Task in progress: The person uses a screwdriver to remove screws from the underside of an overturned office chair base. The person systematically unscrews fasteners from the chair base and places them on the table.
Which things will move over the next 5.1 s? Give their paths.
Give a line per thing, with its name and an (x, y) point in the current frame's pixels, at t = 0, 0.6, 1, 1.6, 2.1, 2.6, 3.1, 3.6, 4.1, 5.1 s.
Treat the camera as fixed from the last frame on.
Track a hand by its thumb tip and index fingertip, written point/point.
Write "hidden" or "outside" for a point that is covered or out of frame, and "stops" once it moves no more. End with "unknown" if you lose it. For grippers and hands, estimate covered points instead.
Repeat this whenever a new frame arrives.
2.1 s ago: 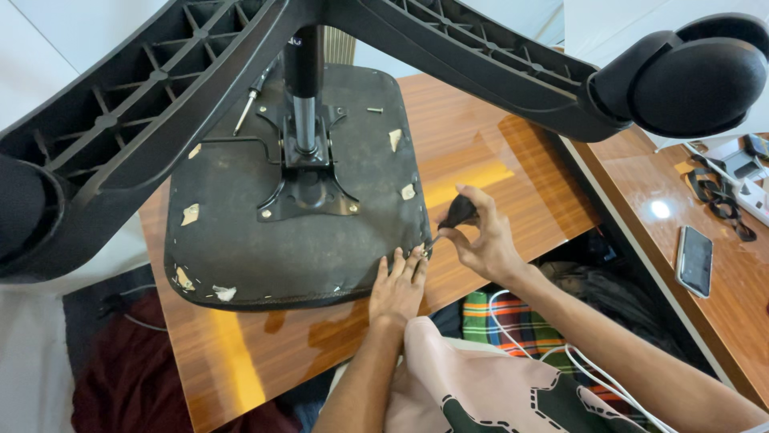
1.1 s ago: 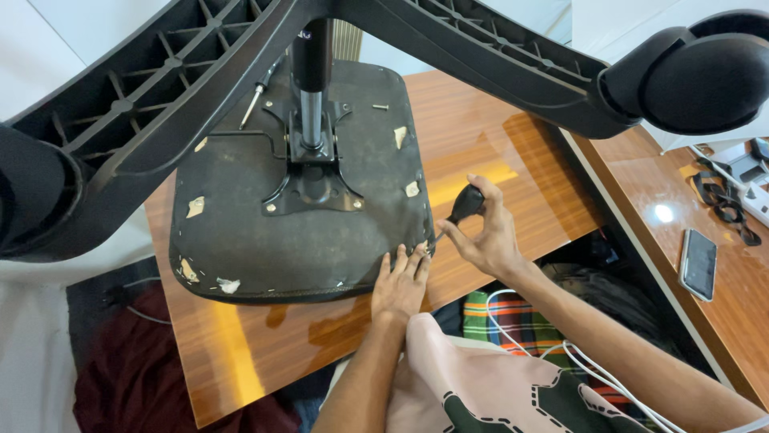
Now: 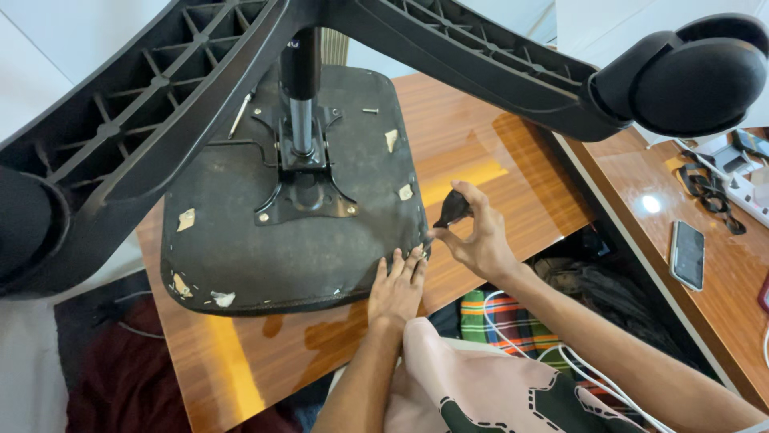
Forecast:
black-handled screwdriver: (449, 214) (455, 208) (450, 212) (451, 222) (450, 225) (450, 215) (457, 206) (460, 209) (492, 193) (441, 184)
left hand: (411, 285)/(422, 256) (413, 285)/(421, 256) (412, 286)/(421, 257) (412, 283)/(422, 257) (412, 283)/(422, 256) (413, 288)/(422, 256) (410, 287)/(420, 257) (412, 284)/(421, 258) (406, 285)/(407, 267) (357, 284)/(316, 285)
right hand: (431, 232)/(456, 182) (446, 225)/(469, 176) (439, 228)/(461, 179) (447, 233)/(460, 200) (446, 234)/(460, 197) (440, 228)/(459, 185) (446, 219)/(470, 173) (448, 218)/(488, 171) (471, 179)/(473, 182) (408, 183)/(424, 185)

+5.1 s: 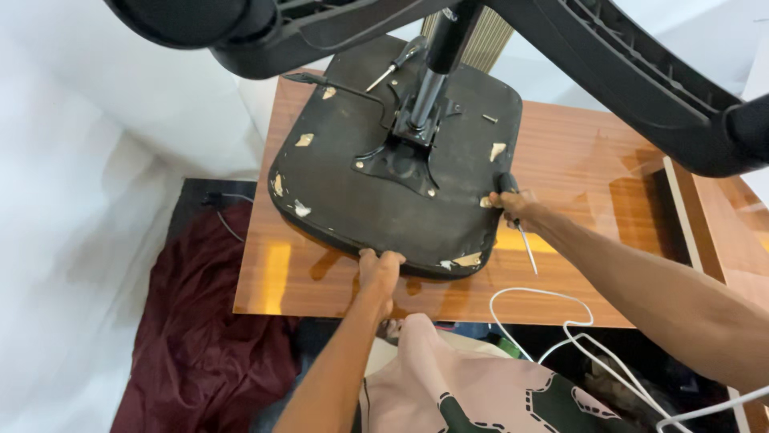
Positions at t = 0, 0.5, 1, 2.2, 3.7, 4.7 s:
black-handled screwdriver: (514, 210) (482, 239) (434, 272) (531, 243) (408, 206) (401, 211)
black office chair: (415, 130) (411, 127) (383, 134) (416, 132) (403, 134) (403, 134)
left hand: (402, 256)/(366, 246) (338, 229)/(327, 217) (288, 201)/(264, 150) (313, 215)/(308, 200) (336, 288)/(362, 234) (332, 275)/(368, 234)
right hand: (484, 198)/(497, 205) (449, 221)/(465, 230) (404, 254)/(410, 265) (499, 227)/(525, 236) (396, 190)/(429, 201) (397, 186)/(423, 209)

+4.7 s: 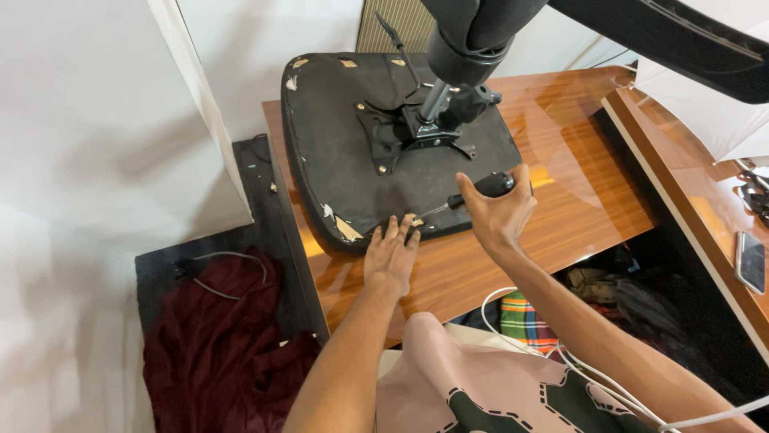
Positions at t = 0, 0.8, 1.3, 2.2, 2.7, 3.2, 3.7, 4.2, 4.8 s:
black-handled screwdriver: (473, 194) (457, 181) (457, 183) (451, 172) (448, 177) (456, 181) (468, 186) (458, 186) (446, 176)
left hand: (396, 280)/(415, 229) (406, 286)/(415, 228) (407, 289)/(415, 225) (428, 202)/(419, 198) (430, 207)/(415, 195) (404, 221)/(406, 204) (396, 249)/(409, 217) (402, 258)/(414, 226) (399, 257)/(412, 217)
right hand: (461, 172)/(496, 185) (436, 182)/(455, 180) (449, 199)/(450, 166) (452, 182)/(437, 160) (456, 179)/(446, 164) (466, 186)/(453, 165) (466, 187)/(475, 173) (458, 190)/(460, 168) (442, 182)/(440, 160)

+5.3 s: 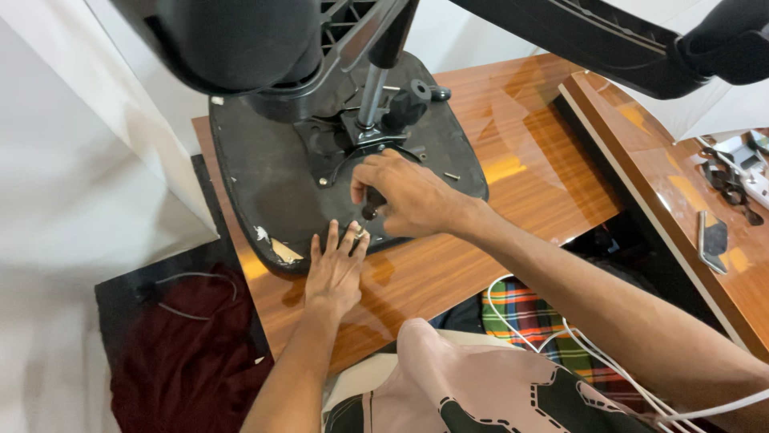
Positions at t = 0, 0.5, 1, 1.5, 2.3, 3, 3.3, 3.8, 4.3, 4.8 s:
right hand: (382, 211)/(366, 196) (373, 214)/(359, 187) (387, 204)/(378, 185) (369, 212)/(361, 188) (369, 210)/(366, 183) (381, 214)/(365, 192) (381, 211)/(380, 189) (360, 215)/(381, 198) (363, 215)/(371, 184) (384, 216)/(371, 190)

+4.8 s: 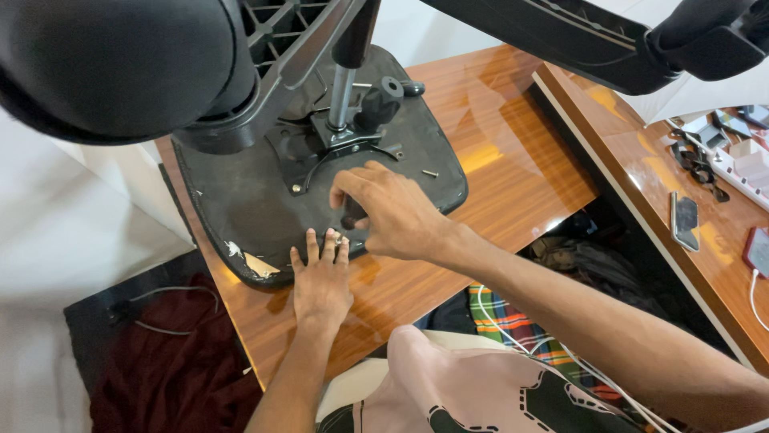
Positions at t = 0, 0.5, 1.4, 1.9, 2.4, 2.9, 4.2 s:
black-handled screwdriver: (352, 212) (357, 214) (367, 221) (364, 217) (359, 213) stops
right hand: (360, 228)/(344, 203) (341, 215)/(355, 195) (372, 239)/(365, 221) (365, 222)/(377, 200) (359, 226)/(354, 204) (363, 227)/(346, 200) (358, 229)/(349, 201)

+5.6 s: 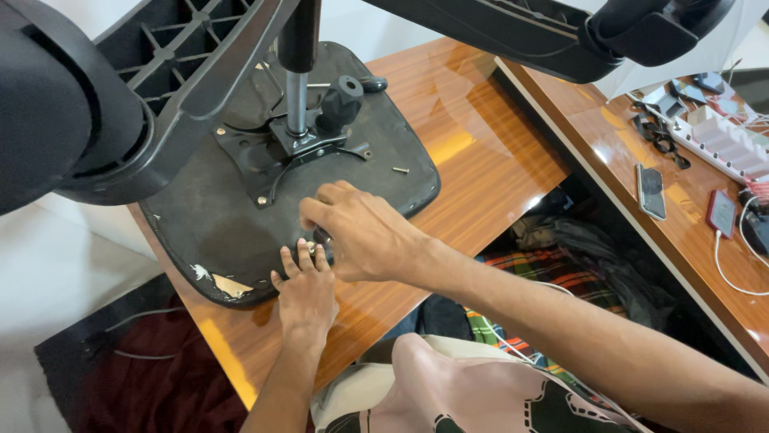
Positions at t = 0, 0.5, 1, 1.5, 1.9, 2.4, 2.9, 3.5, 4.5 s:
black-handled screwdriver: (322, 233) (322, 232) (322, 215) (309, 229) (307, 227) hidden hidden (310, 218) (316, 216)
right hand: (324, 252)/(317, 224) (329, 246)/(316, 218) (332, 229)/(317, 211) (312, 241)/(298, 223) (303, 227)/(303, 192) (304, 225)/(317, 193) (293, 240)/(294, 204) (323, 230)/(306, 214) (316, 222)/(308, 196)

